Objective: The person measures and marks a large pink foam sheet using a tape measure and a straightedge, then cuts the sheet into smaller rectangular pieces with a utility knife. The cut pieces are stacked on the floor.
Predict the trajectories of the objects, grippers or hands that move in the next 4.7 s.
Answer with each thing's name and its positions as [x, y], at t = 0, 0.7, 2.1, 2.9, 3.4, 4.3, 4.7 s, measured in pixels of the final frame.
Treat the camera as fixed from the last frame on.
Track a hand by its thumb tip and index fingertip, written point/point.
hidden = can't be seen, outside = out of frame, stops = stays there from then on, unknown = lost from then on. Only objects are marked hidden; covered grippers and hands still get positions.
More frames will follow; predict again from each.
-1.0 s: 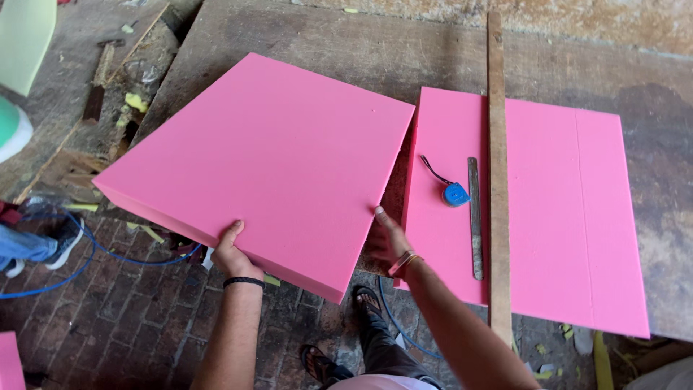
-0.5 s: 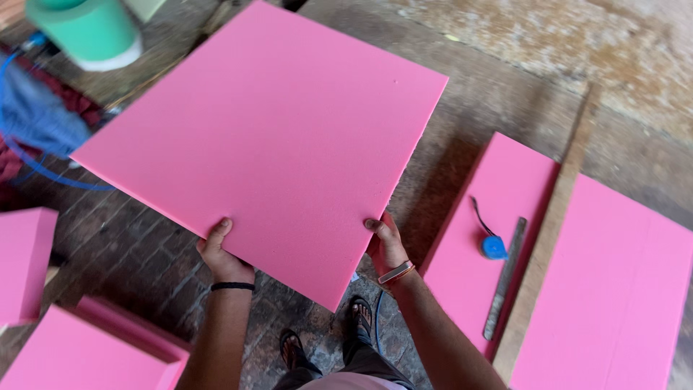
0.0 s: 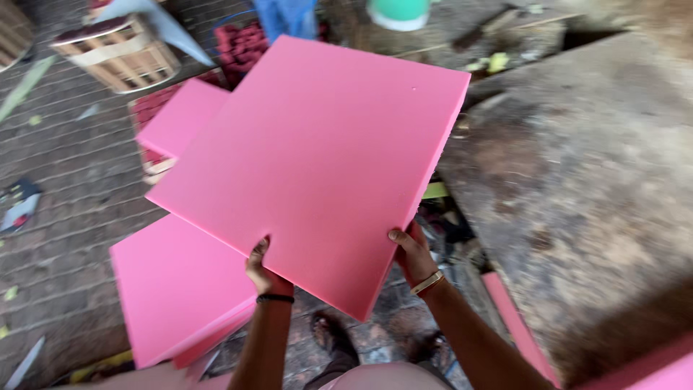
pink foam square: [319, 168] [183, 184] [202, 140] stops
large pink foam sheet: [655, 374] [655, 374] [655, 374] [655, 374] [655, 374] [655, 374] outside
left hand: [262, 247]/[265, 239] [163, 245]/[166, 239] [278, 221]/[291, 226] outside outside outside outside
right hand: [391, 232]/[389, 213] [250, 173]/[253, 168] [391, 283]/[394, 279] outside outside outside outside

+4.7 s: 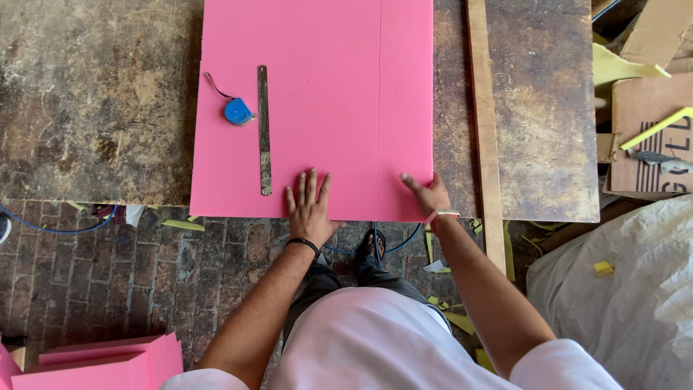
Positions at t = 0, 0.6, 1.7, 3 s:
large pink foam sheet: [290, 106] [268, 103] [207, 99] [97, 71]
narrow pink foam strip: [406, 108] [393, 105] [306, 165] [120, 169]
blue tape measure: [237, 112] [209, 102] [134, 55] [51, 7]
flat steel blade: [264, 130] [232, 123] [152, 87] [58, 40]
left hand: [346, 225]/[326, 173] [308, 230]/[278, 179] [188, 193]/[168, 184] outside
right hand: [407, 177]/[426, 182] [403, 177]/[384, 175] [288, 219]/[292, 213] [65, 122]/[75, 120]

